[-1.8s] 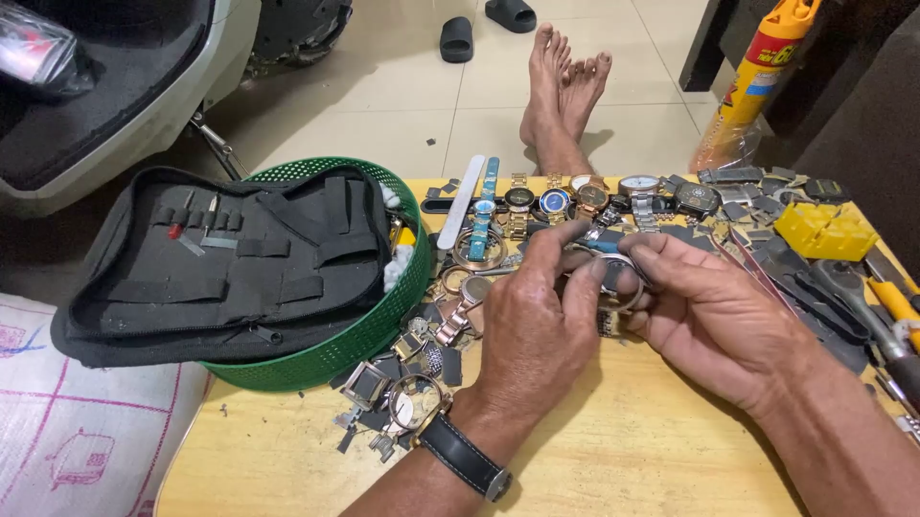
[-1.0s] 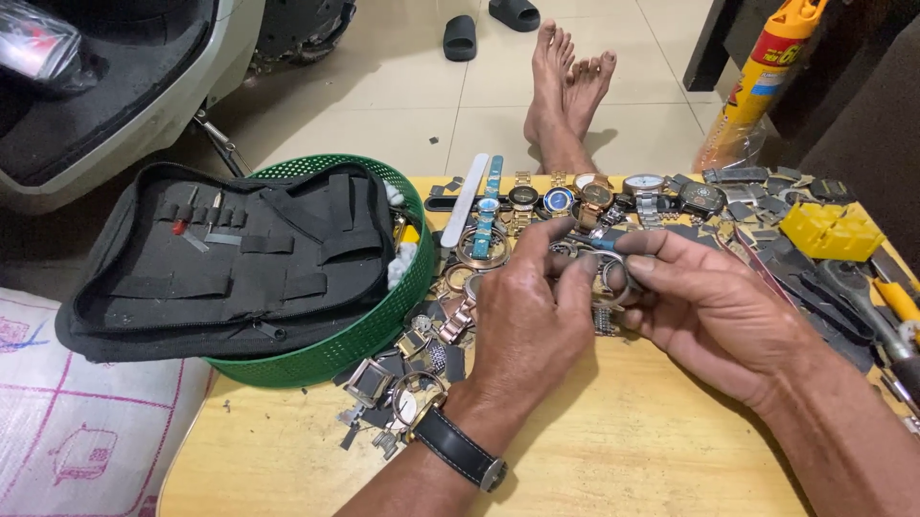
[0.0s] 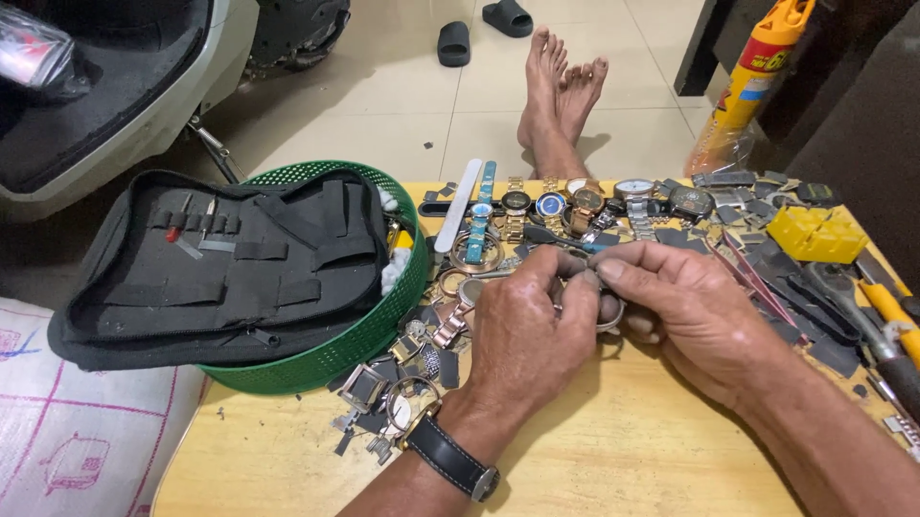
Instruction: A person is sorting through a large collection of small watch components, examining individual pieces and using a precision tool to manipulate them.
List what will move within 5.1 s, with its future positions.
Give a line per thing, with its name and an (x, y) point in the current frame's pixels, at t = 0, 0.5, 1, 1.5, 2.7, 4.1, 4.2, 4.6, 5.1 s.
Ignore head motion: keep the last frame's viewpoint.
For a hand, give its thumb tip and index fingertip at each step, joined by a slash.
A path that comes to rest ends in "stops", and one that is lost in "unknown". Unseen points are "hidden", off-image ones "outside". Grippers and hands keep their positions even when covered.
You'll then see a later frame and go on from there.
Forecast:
round metal watch case: (599, 302) (596, 298) (601, 299) (602, 298) (588, 288) (592, 289) (595, 289) (574, 270) (593, 285)
left hand: (581, 283)/(584, 285) (578, 274)/(580, 282) (588, 276)/(590, 284) (588, 278)/(589, 286) (577, 268)/(580, 262) (578, 270)/(581, 270) (578, 270)/(581, 272) (557, 256)/(556, 251) (576, 260)/(564, 281)
right hand: (614, 273)/(598, 267) (620, 294)/(598, 264) (624, 276)/(609, 265) (623, 271)/(608, 267) (617, 279)/(606, 263) (612, 280)/(604, 264) (619, 274)/(607, 260) (603, 293)/(594, 248) (622, 267)/(617, 252)

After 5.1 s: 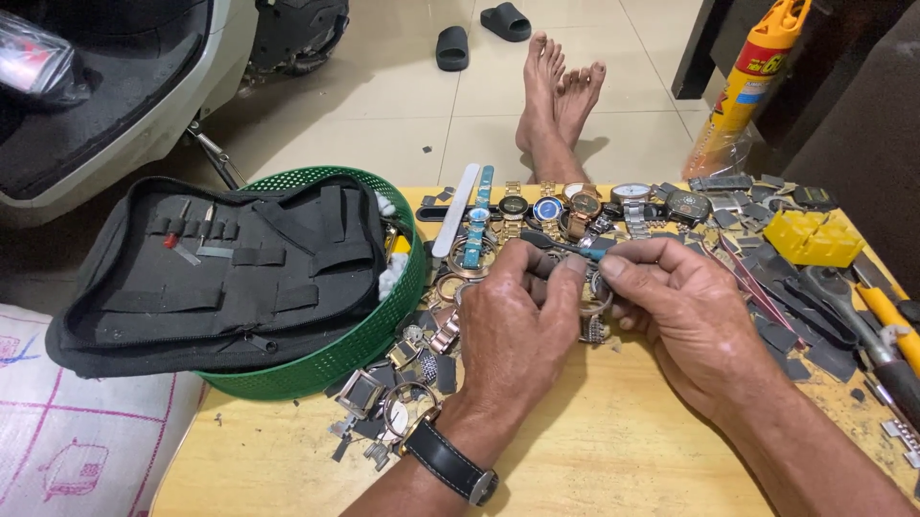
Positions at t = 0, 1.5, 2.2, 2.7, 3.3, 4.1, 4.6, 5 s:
round metal watch case: (588, 290) (585, 291) (604, 304) (583, 288) (597, 295) (577, 280) (589, 289) (576, 280)
left hand: (571, 265)/(559, 286) (572, 273)/(577, 264) (588, 283)/(596, 275) (563, 270)/(569, 250) (574, 279)/(579, 272) (553, 275)/(559, 257) (564, 273)/(576, 262) (564, 266)/(558, 269)
right hand: (616, 271)/(612, 257) (607, 282)/(602, 272) (617, 270)/(606, 269) (613, 282)/(605, 261) (620, 273)/(610, 258) (597, 295)/(593, 257) (613, 267)/(606, 262) (605, 288)/(597, 253)

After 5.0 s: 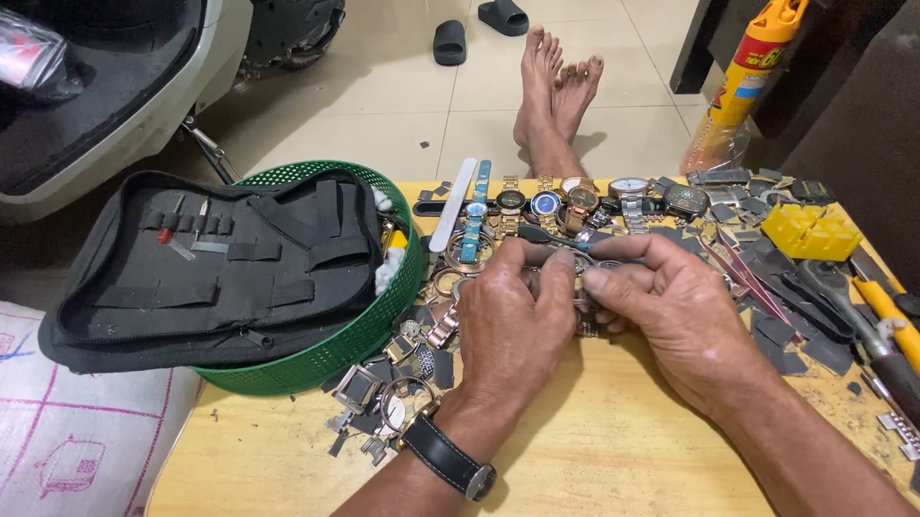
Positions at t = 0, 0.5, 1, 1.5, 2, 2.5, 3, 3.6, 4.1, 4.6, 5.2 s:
round metal watch case: (575, 276) (579, 272) (584, 271) (596, 274) (602, 279) (616, 298) (617, 301) (614, 304) (611, 299) (589, 275) (610, 288)
left hand: (563, 261)/(557, 264) (566, 264)/(561, 263) (571, 262)/(560, 261) (583, 269)/(576, 267) (584, 278)/(581, 271) (599, 283)/(608, 277) (599, 283)/(607, 281) (602, 288)/(604, 286) (603, 282)/(607, 277) (578, 268)/(576, 258) (603, 281)/(607, 260)
right hand: (604, 283)/(596, 249) (607, 273)/(602, 253) (609, 273)/(610, 252) (624, 256)/(620, 245) (631, 252)/(620, 251) (635, 254)/(618, 259) (632, 260)/(612, 254) (635, 264)/(617, 246) (637, 258)/(619, 245) (625, 265)/(606, 253) (642, 254)/(621, 238)

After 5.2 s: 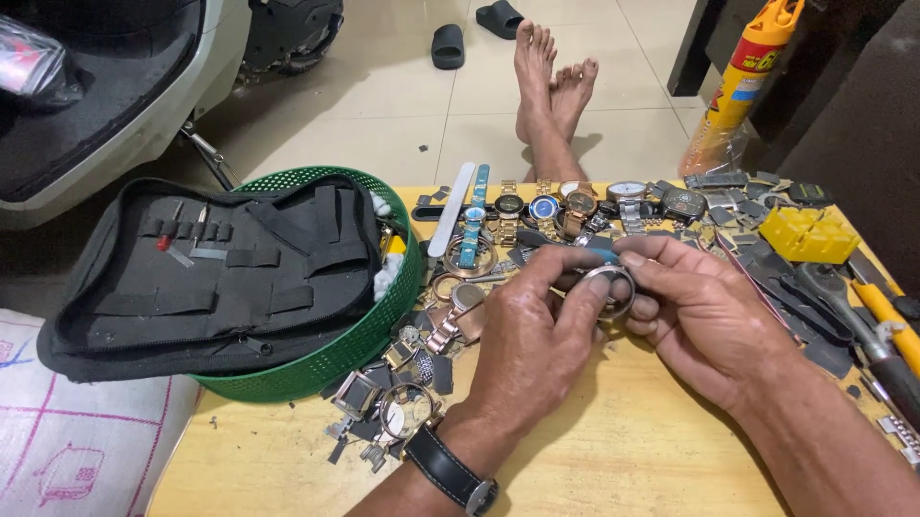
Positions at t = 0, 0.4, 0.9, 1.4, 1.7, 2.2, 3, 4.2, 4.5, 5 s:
round metal watch case: (608, 293) (614, 295) (590, 282) (604, 296) (600, 297) (591, 287) (599, 298) (591, 286) (591, 290) (598, 289)
left hand: (600, 286)/(605, 265) (607, 303)/(623, 277) (577, 278)/(579, 261) (590, 293)/(599, 284) (585, 292)/(587, 283) (571, 283)/(569, 275) (581, 289)/(576, 282) (574, 280)/(574, 289) (566, 280)/(564, 258) (575, 290)/(575, 270)
right hand: (640, 258)/(618, 243) (636, 261)/(622, 249) (635, 257)/(618, 245) (629, 260)/(626, 250) (629, 270)/(615, 247) (630, 259)/(625, 252) (627, 269)/(627, 252) (618, 272)/(615, 253) (619, 277)/(607, 256) (616, 264)/(614, 252)

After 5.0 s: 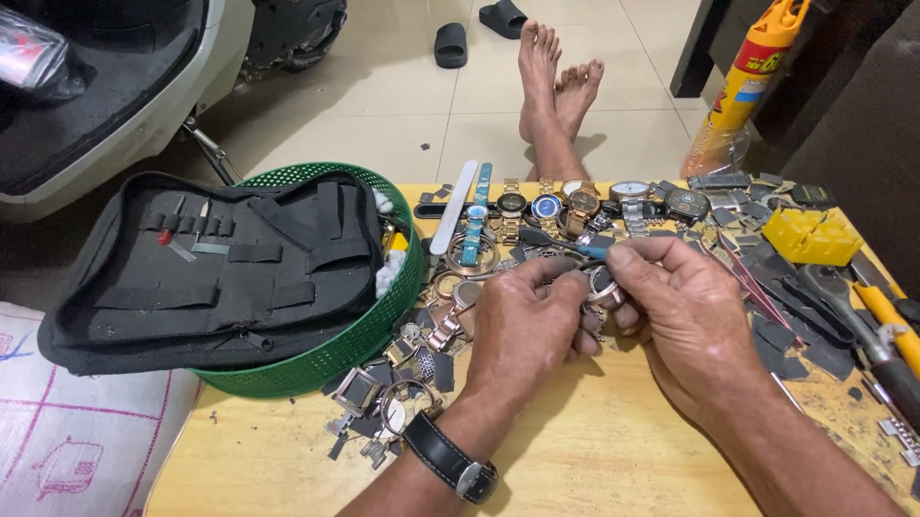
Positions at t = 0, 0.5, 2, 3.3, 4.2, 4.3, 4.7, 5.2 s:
round metal watch case: (601, 286) (595, 284) (608, 295) (578, 273) (588, 278) stops
left hand: (577, 287)/(578, 267) (572, 283)/(573, 265) (589, 284)/(599, 267) (564, 266)/(561, 264) (571, 266)/(577, 254) stops
right hand: (620, 261)/(617, 248) (620, 266)/(611, 251) (634, 255)/(620, 248) (612, 278)/(612, 252) (616, 265)/(611, 262) stops

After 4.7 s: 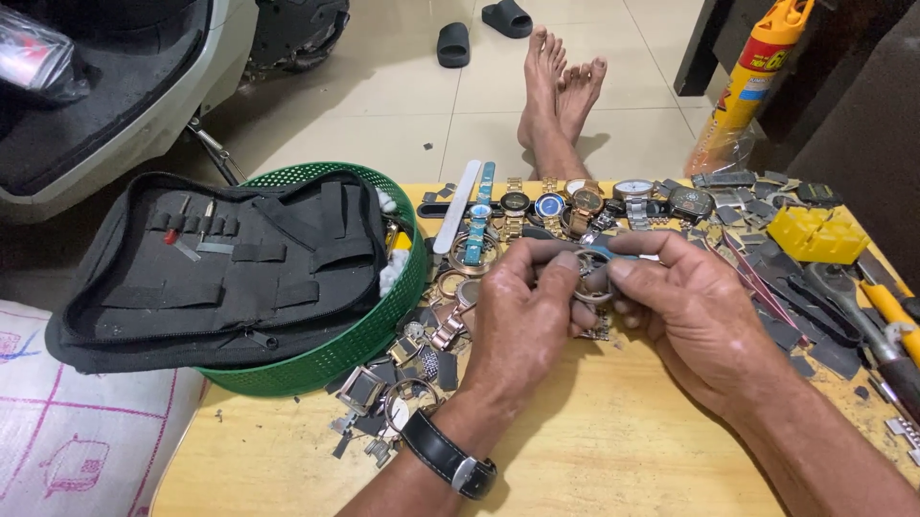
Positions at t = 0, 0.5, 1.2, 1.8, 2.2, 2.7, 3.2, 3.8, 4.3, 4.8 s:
round metal watch case: (591, 277) (595, 274) (591, 262) (594, 265) (595, 270) (628, 282) (601, 268) stops
left hand: (573, 269)/(579, 255) (577, 267)/(581, 253) (572, 261)/(571, 234) (584, 268)/(543, 212) (592, 279)/(580, 244) (616, 299)/(612, 249) (592, 270)/(579, 251) (600, 281)/(587, 247) (614, 289)/(585, 236) (603, 282)/(584, 246)
right hand: (625, 273)/(614, 245) (623, 269)/(607, 252) (630, 262)/(612, 268) (631, 267)/(614, 241) (630, 268)/(618, 245) (655, 241)/(637, 243) (641, 258)/(627, 237) (651, 247)/(644, 231) (647, 248)/(638, 236) (640, 256)/(638, 233)

